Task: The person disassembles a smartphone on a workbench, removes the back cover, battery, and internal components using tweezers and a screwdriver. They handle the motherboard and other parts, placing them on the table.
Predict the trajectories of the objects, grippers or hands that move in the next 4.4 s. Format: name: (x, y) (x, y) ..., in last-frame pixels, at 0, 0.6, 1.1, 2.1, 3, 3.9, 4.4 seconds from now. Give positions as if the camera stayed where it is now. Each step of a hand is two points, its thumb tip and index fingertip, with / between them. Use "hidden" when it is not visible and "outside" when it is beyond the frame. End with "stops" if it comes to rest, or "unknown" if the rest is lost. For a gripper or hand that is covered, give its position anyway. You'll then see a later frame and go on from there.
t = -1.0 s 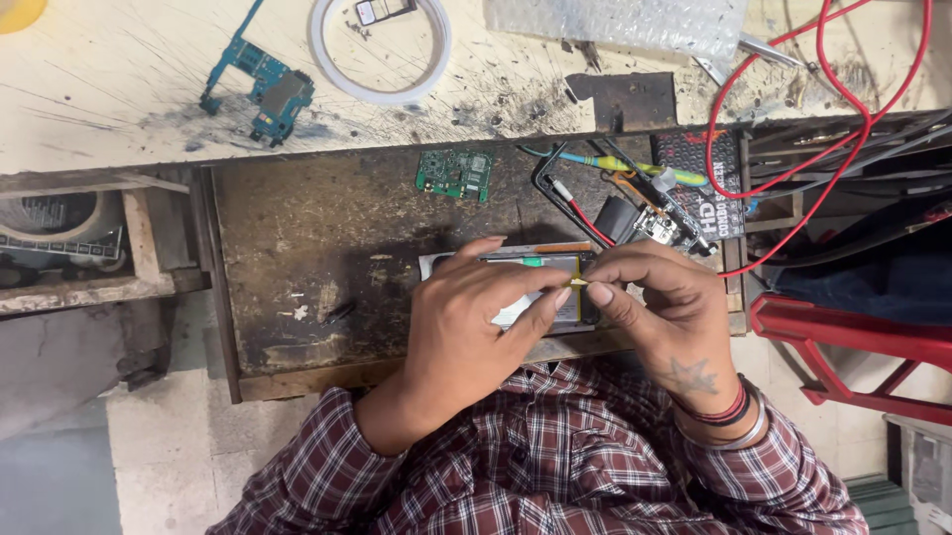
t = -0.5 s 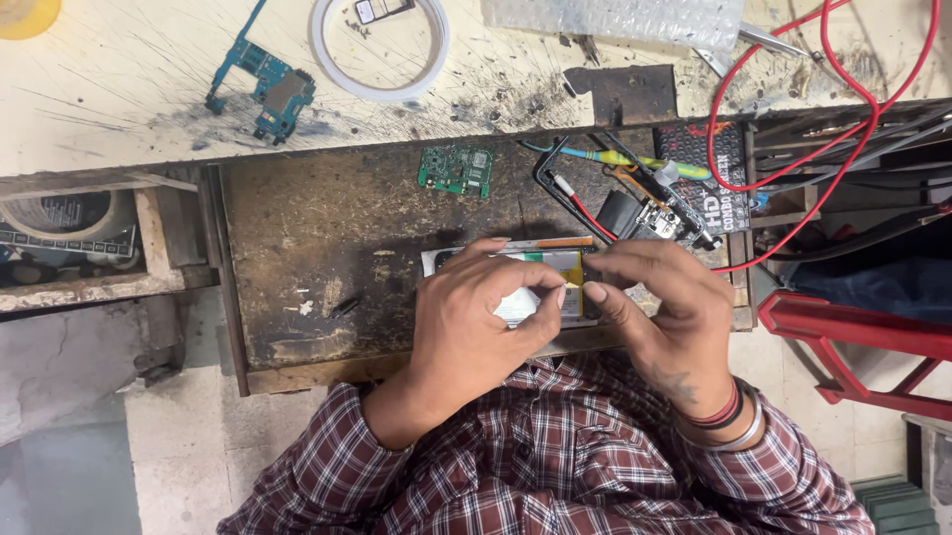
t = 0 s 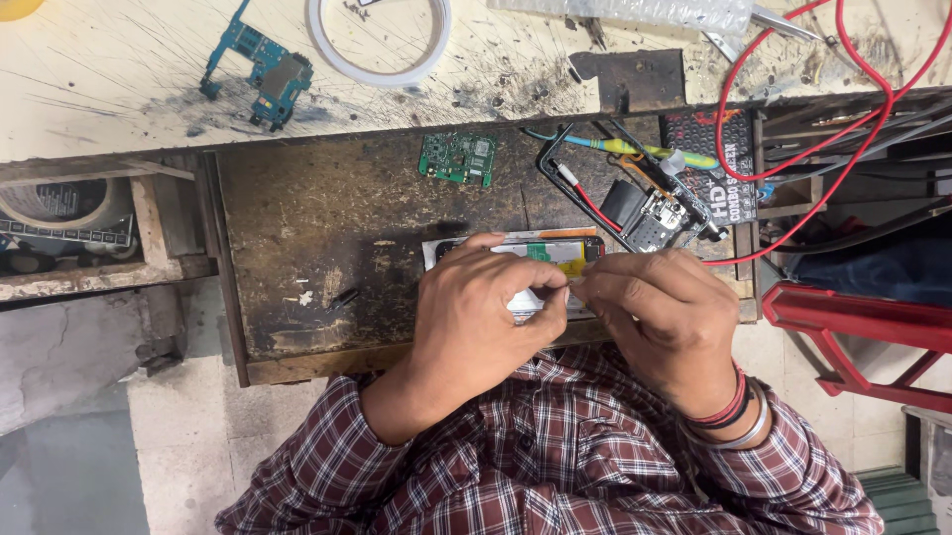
small white adhesive tape strip: (571, 282) (551, 268) (523, 237) (444, 123) (443, 114) (421, 120) (450, 111)
small metal cutter blade: (720, 46) (720, 46) (720, 46) (720, 46) (720, 46) (609, 90) (544, 117)
left hand: (565, 295)/(556, 290) (539, 280)/(533, 263) (508, 249)/(503, 238) (435, 139)/(439, 134) (433, 128)/(434, 146) (413, 130)/(407, 155) (439, 124)/(444, 146)
right hand: (587, 293)/(587, 280) (637, 294)/(648, 286) (658, 299)/(665, 282) (655, 271)/(659, 255) (733, 78)/(757, 67) (742, 44)/(735, 14) (553, 135)/(562, 95)

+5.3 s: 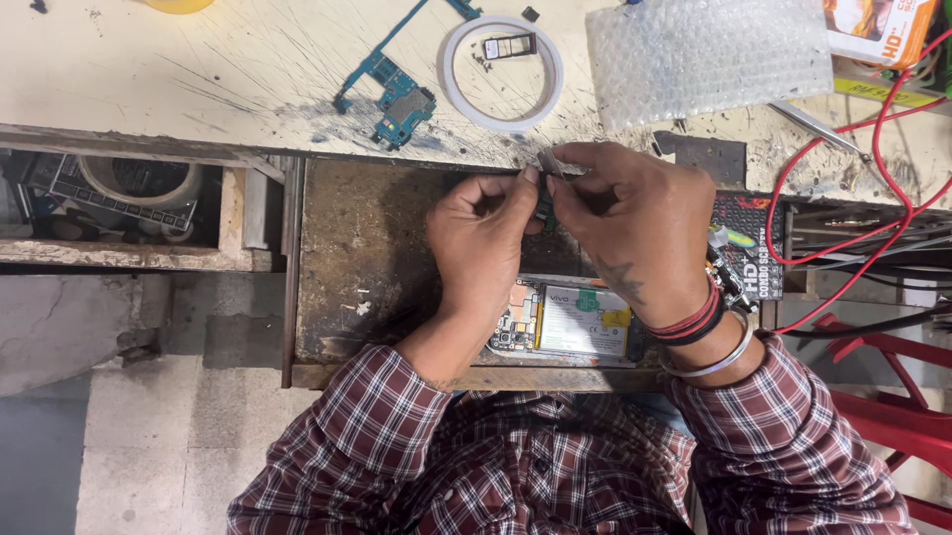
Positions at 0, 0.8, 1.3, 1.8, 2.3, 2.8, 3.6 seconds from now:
small metal cutter blade: (552, 163) (548, 166) (547, 165) (543, 167) (541, 165) (545, 171) (650, 150)
right hand: (556, 183)/(564, 150) (554, 185)/(560, 152) (552, 183)/(559, 152) (552, 184)/(553, 158) (551, 182)/(550, 157) (556, 187)/(554, 166) (655, 167)/(660, 152)

